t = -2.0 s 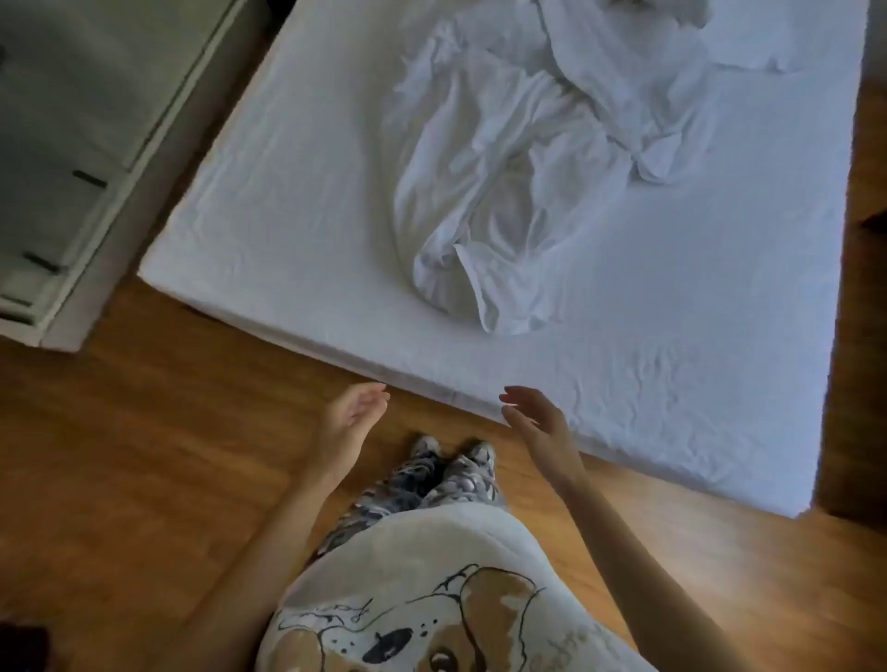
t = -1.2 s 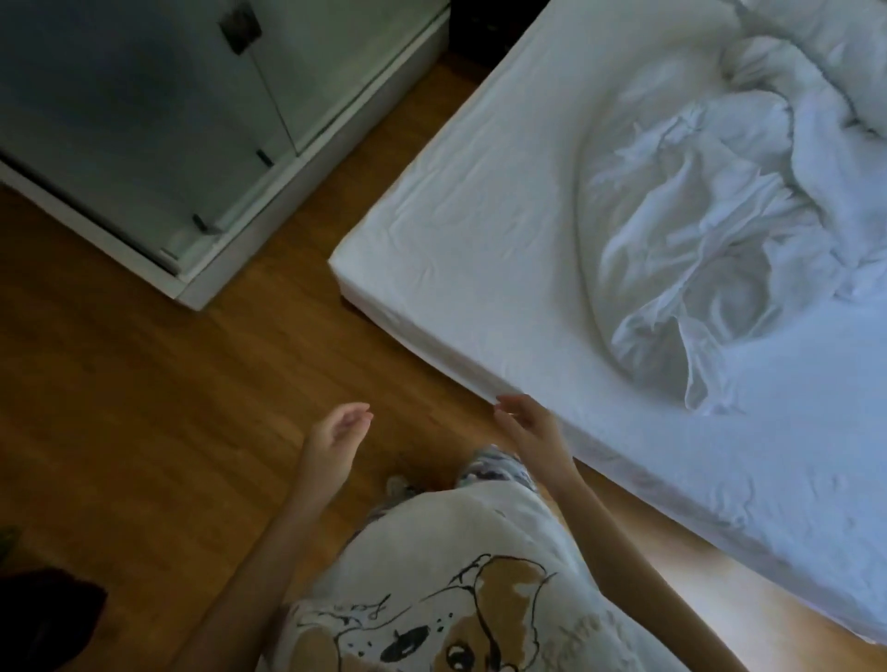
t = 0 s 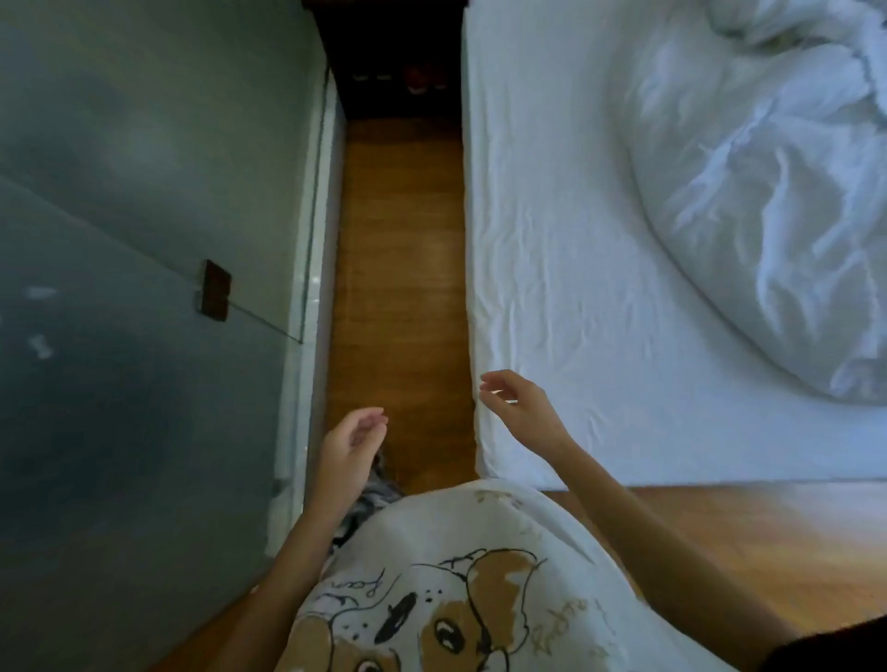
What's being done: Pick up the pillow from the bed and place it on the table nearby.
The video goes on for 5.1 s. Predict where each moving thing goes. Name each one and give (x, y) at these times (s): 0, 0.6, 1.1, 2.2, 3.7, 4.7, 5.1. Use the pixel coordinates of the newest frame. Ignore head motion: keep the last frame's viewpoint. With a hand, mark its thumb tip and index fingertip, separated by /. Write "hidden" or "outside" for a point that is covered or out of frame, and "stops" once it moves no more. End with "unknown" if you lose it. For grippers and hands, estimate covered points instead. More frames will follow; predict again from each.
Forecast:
white pillow: outside outside outside outside (601, 95) (551, 56) (596, 56)
left hand: (383, 424)/(387, 411) (365, 220)/(374, 217) (468, 47)/(477, 45) outside outside outside outside
right hand: (481, 391)/(479, 380) (452, 255)/(457, 250) (540, 79)/(542, 79) (688, 5)/(693, 17) outside outside outside

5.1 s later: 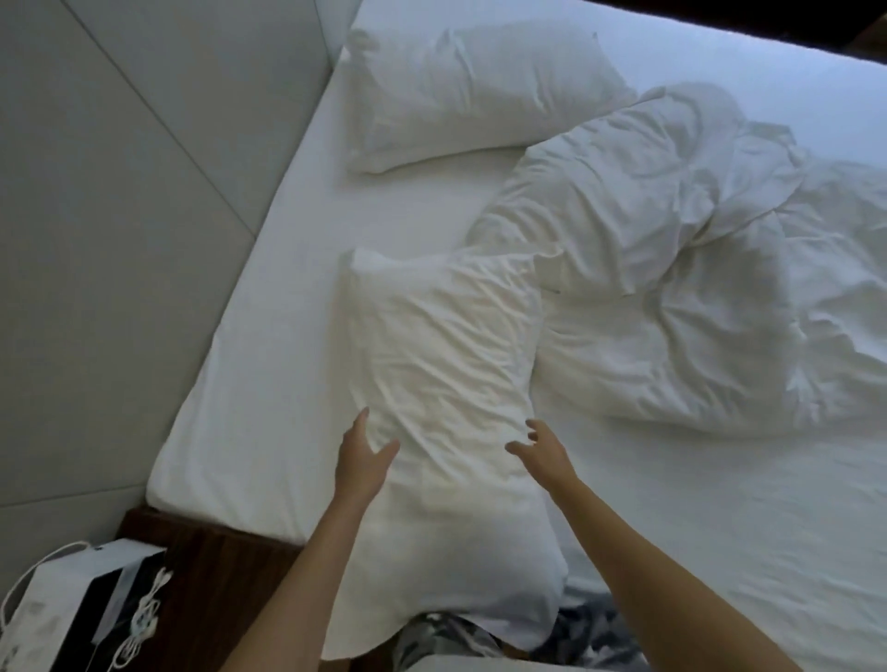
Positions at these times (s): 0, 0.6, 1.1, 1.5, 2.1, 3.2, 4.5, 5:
white pillow: (478, 91) (478, 91) (478, 91) (478, 91) (482, 71) (418, 69) (422, 420) (458, 431)
left hand: (397, 439)/(365, 408) (421, 283)/(397, 259) (436, 156)/(413, 144) (431, 136)/(409, 105) (426, 142)/(407, 110) (383, 188)/(386, 188) (374, 406)/(333, 375) (392, 466)/(357, 442)
right hand: (506, 444)/(525, 420) (501, 272)/(506, 256) (494, 141)/(498, 119) (491, 139)/(503, 90) (478, 133)/(491, 111) (454, 115)/(462, 107) (462, 418)/(529, 410) (505, 432)/(534, 396)

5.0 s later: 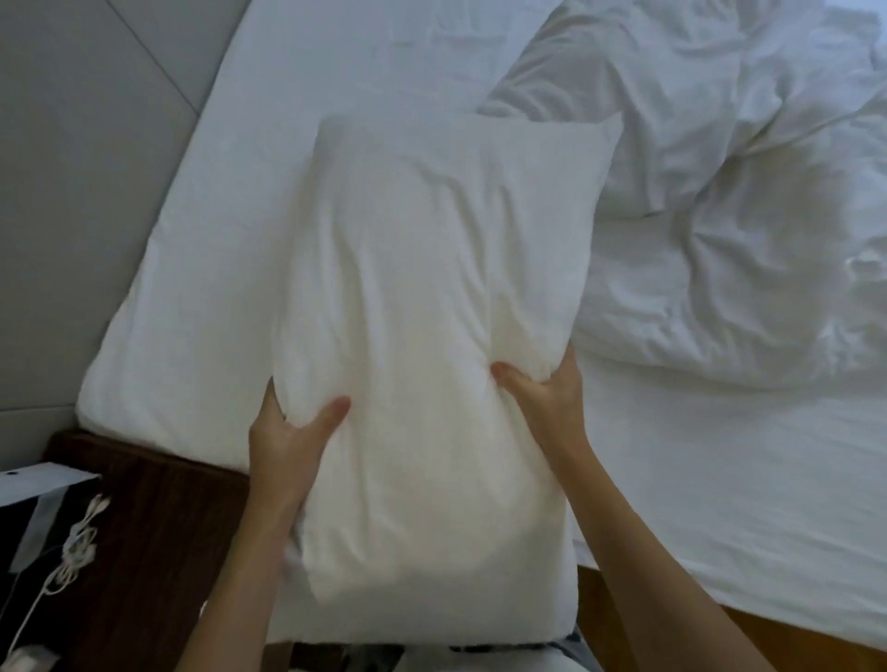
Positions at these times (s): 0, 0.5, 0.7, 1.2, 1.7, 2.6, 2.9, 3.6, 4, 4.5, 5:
white pillow: (416, 623) (287, 520) (287, 510) outside outside outside outside outside hidden hidden hidden
white pillow: (432, 360) (426, 357) (424, 351) (440, 414) outside outside outside outside outside outside outside
left hand: (349, 400)/(308, 369) (361, 365)/(316, 343) (365, 357)/(329, 342) (344, 381)/(260, 331) (592, 635)/(514, 507) outside outside outside outside outside outside
right hand: (495, 366)/(535, 324) (488, 362)/(527, 341) (475, 354)/(512, 351) (538, 374)/(621, 336) outside outside outside outside outside outside outside

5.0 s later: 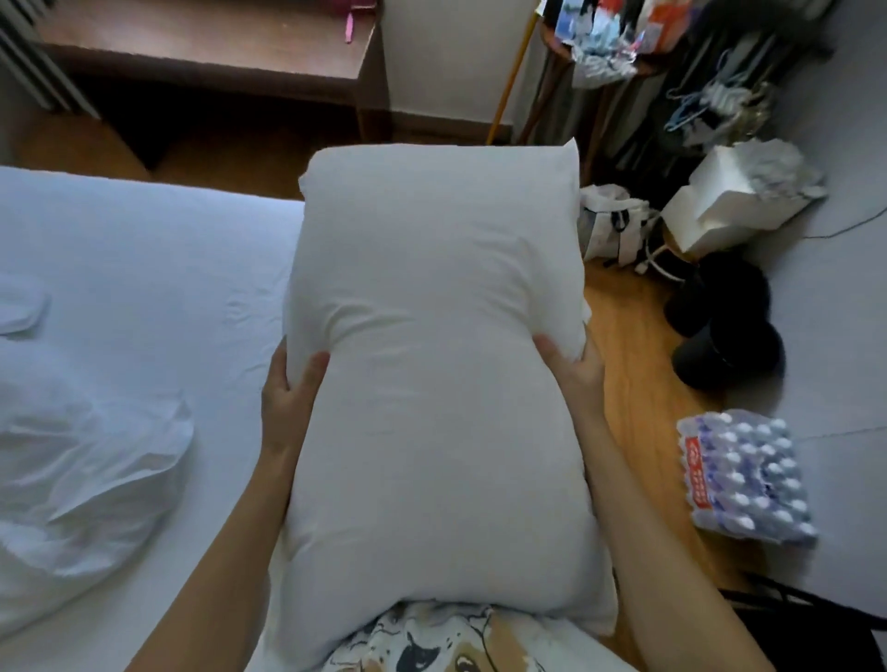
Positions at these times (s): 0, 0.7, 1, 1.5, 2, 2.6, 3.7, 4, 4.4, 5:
white pillow: (437, 374) outside outside outside outside outside outside outside outside outside
left hand: (318, 350)/(297, 328) (327, 1)/(315, 22) outside outside outside outside outside outside outside outside
right hand: (536, 333)/(553, 313) outside/(484, 11) outside outside outside outside outside outside outside outside

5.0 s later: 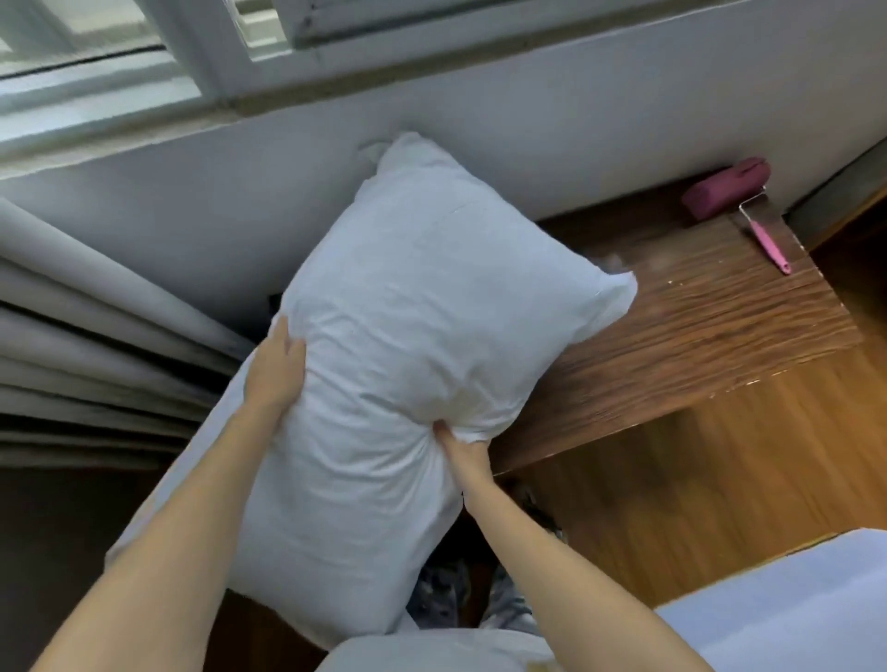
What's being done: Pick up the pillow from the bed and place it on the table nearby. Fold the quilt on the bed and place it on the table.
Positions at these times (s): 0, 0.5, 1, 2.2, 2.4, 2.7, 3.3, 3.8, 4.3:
white pillow: (388, 388) (396, 400) (553, 336) hidden hidden hidden hidden hidden hidden
left hand: (297, 338)/(287, 328) (392, 336)/(374, 301) (749, 433)/(741, 409) outside outside outside outside outside unknown
right hand: (432, 415)/(448, 422) (492, 424)/(549, 402) (819, 491)/(826, 478) outside outside outside outside outside unknown

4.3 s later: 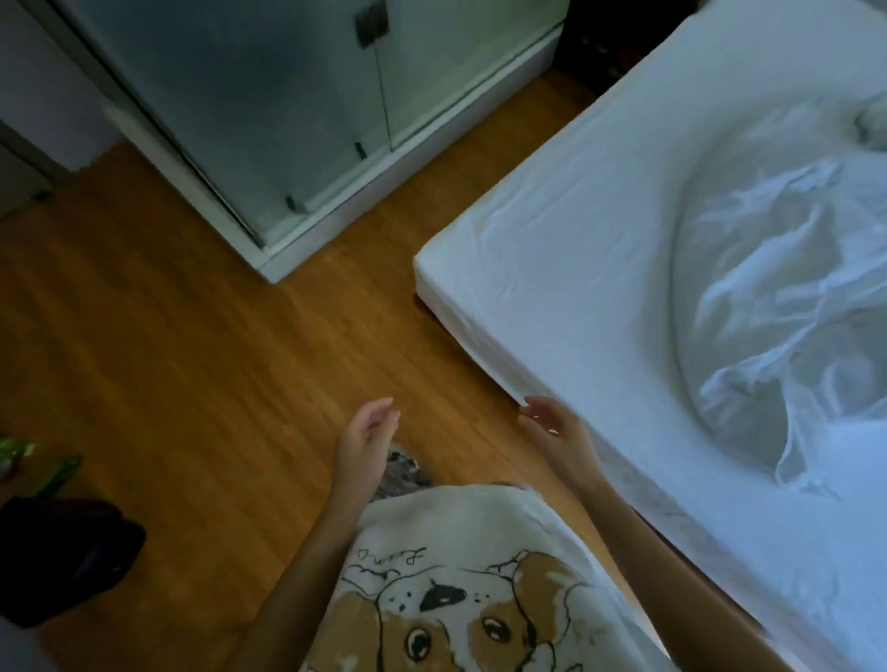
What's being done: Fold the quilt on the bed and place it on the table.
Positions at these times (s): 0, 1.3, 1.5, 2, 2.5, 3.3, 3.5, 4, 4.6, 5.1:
white quilt: (790, 291) (790, 291) (790, 291) (790, 291) (790, 291) (770, 261) (768, 248) (812, 145) (748, 66) (693, 28)
left hand: (394, 414)/(397, 401) outside outside outside (767, 31)/(771, 41) (774, 164)/(789, 159) (791, 144)/(796, 145) (791, 2)/(782, 14) outside outside
right hand: (519, 420)/(520, 402) outside outside outside (763, 62)/(768, 80) (778, 187)/(782, 209) (775, 177)/(773, 191) (757, 51)/(744, 65) outside outside

